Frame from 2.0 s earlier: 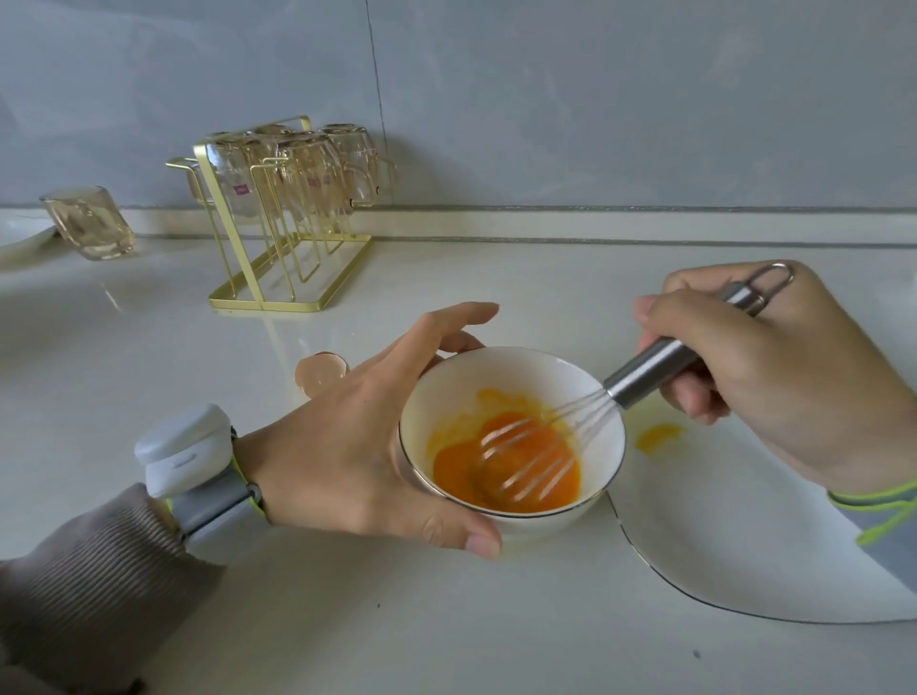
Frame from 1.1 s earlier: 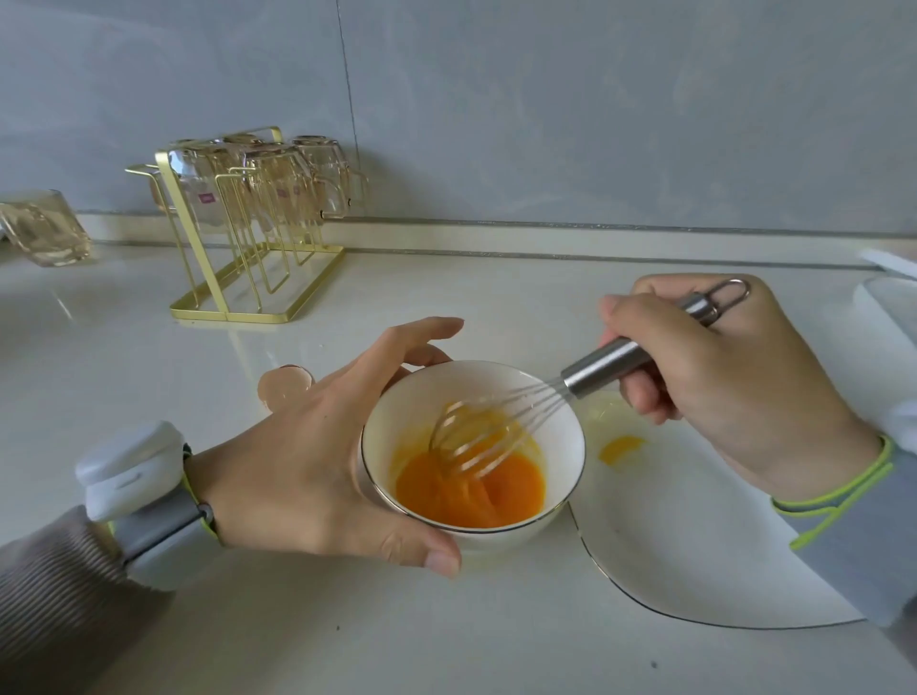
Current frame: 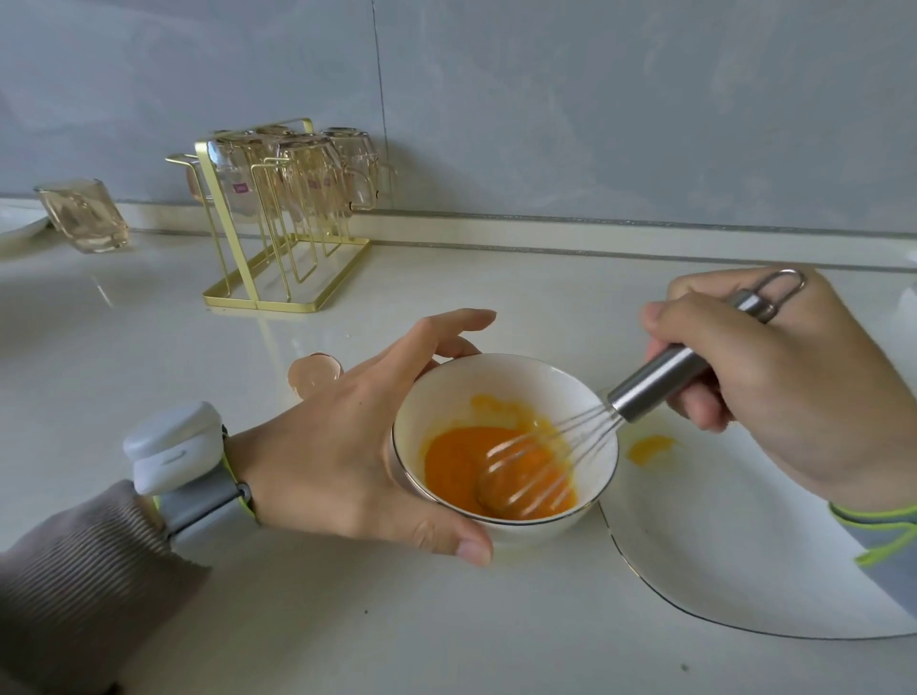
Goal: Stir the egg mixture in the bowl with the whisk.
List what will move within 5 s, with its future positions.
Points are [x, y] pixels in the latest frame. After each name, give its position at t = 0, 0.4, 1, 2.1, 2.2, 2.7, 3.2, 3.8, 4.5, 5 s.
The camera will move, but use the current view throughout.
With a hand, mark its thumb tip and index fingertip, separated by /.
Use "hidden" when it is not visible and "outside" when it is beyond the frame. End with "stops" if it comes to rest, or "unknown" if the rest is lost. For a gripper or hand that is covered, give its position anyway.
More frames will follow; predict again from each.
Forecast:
stainless steel whisk: [629, 398] [616, 396] [620, 380] [616, 395] [615, 378] [635, 370] [645, 390] [625, 380] [618, 385] [635, 391]
right hand: [651, 310]/[675, 373] [638, 315]/[662, 377] [649, 306]/[663, 370] [641, 313]/[658, 381] [647, 311]/[661, 373] [671, 298]/[685, 362] [677, 303]/[693, 362] [653, 303]/[669, 364] [645, 310]/[659, 373] [667, 302]/[670, 357]

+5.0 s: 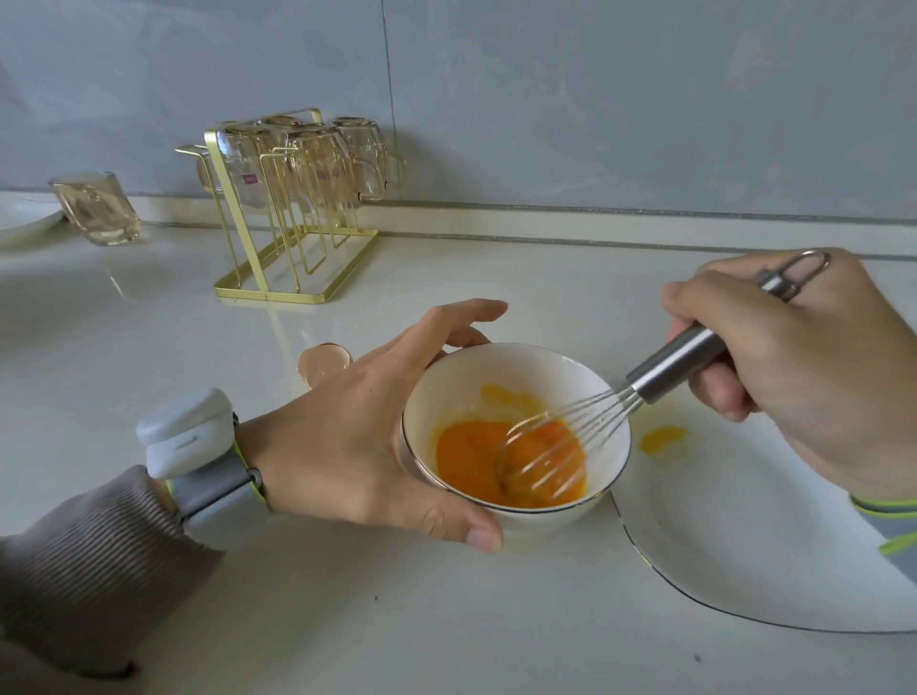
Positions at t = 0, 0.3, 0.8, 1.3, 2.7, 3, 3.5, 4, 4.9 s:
stainless steel whisk: [649, 380] [651, 373] [651, 365] [661, 374] [635, 375] [636, 381] [635, 371] [627, 353] [634, 373]
left hand: [505, 553]/[512, 306] [505, 539]/[510, 304] [496, 542]/[512, 305] [508, 540]/[510, 305] [503, 528]/[509, 305] [502, 529]/[509, 307] [501, 534]/[511, 306] [503, 534]/[509, 306] [503, 545]/[508, 308]
right hand: [683, 288]/[685, 345] [689, 285]/[694, 346] [692, 275]/[702, 350] [687, 274]/[697, 341] [652, 287]/[667, 353] [650, 287]/[670, 356] [658, 283]/[670, 351] [655, 281]/[671, 348] [661, 292]/[673, 348]

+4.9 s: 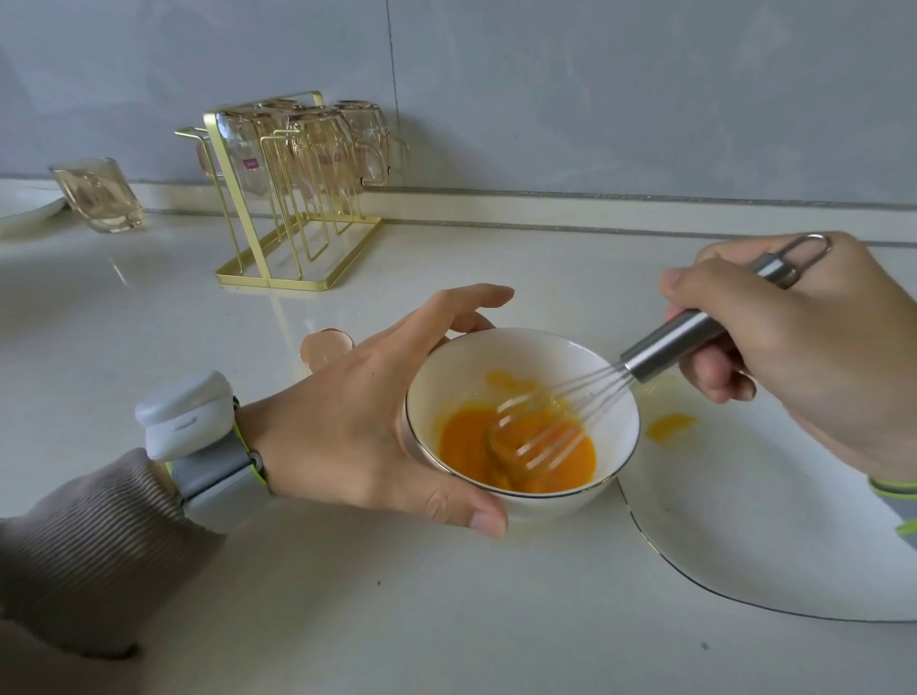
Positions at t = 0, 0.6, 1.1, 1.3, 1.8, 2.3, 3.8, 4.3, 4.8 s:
stainless steel whisk: [643, 358] [644, 335] [644, 346] [646, 345] [644, 337] [642, 350] [642, 334] [650, 348] [650, 357]
right hand: [673, 274]/[685, 332] [667, 296]/[705, 339] [672, 298]/[719, 346] [688, 294]/[717, 346] [675, 276]/[714, 342] [664, 265]/[679, 339] [678, 270]/[704, 342] [676, 271]/[695, 340] [673, 270]/[695, 342]

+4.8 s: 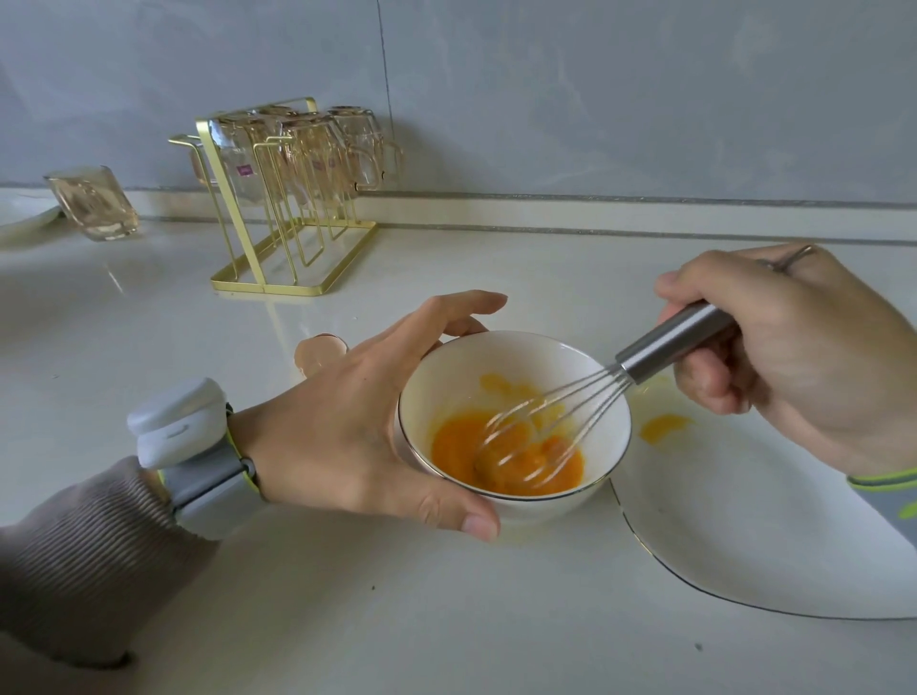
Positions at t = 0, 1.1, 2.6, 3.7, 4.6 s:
right hand: [661, 272]/[682, 343] [663, 267]/[692, 334] [692, 253]/[694, 327] [682, 260]/[687, 332] [661, 268]/[686, 340]

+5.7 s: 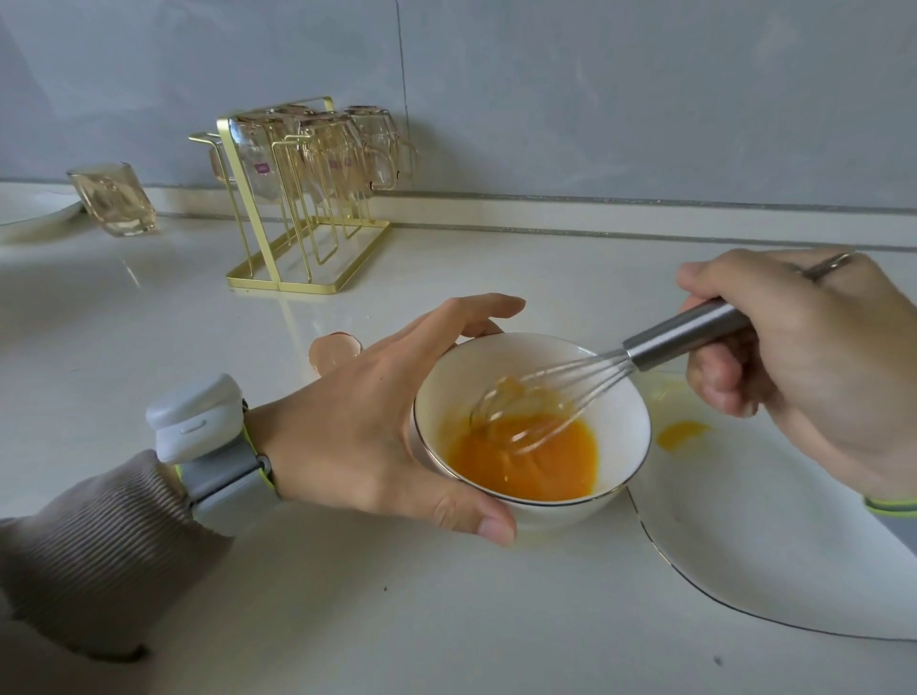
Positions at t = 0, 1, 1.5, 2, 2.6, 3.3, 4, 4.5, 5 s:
stainless steel whisk: [651, 347] [653, 341] [657, 357] [657, 364] [657, 351] [659, 367] [664, 361] [661, 348] [662, 351]
right hand: [683, 274]/[712, 354] [690, 270]/[727, 343] [682, 277]/[721, 351] [687, 275]/[727, 351] [686, 275]/[715, 350] [682, 278]/[715, 356] [692, 272]/[715, 346] [691, 269]/[704, 343] [688, 269]/[709, 341]

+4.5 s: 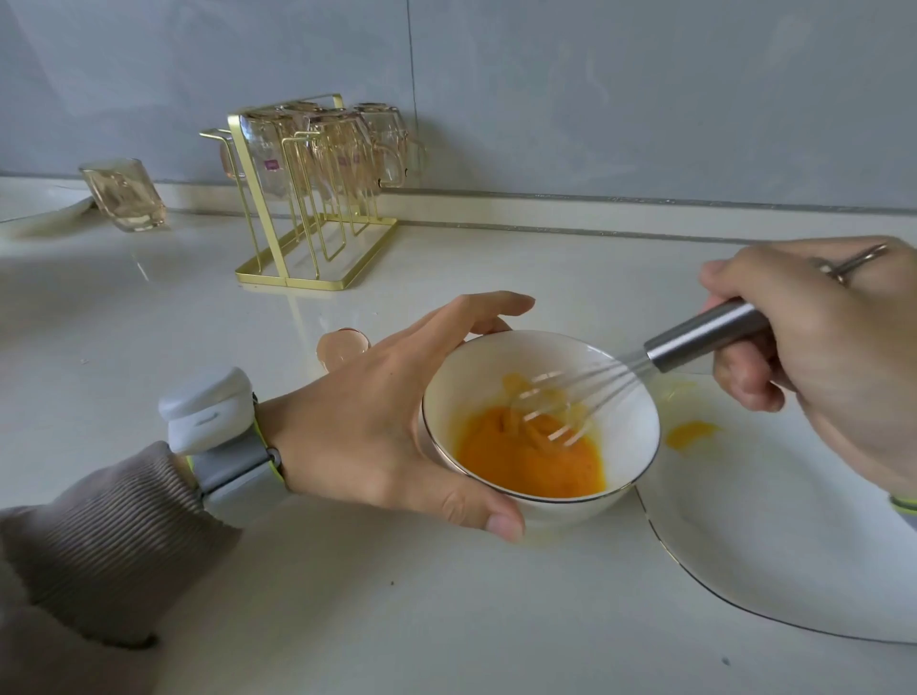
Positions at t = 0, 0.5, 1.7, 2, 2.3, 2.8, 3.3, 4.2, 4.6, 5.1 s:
left hand: [525, 523]/[537, 301] [526, 522]/[538, 302] [526, 527]/[538, 302] [528, 540]/[540, 301] [528, 547]/[543, 302] [523, 545]/[542, 303] [527, 524]/[541, 301] [518, 532]/[539, 306] [526, 539]/[541, 305] [534, 537]/[541, 303]
right hand: [703, 268]/[716, 342] [700, 267]/[721, 340] [693, 272]/[718, 347] [705, 269]/[743, 345] [707, 264]/[740, 344] [702, 263]/[725, 344] [687, 271]/[710, 349] [707, 255]/[723, 342] [703, 265]/[725, 347] [702, 267]/[719, 350]

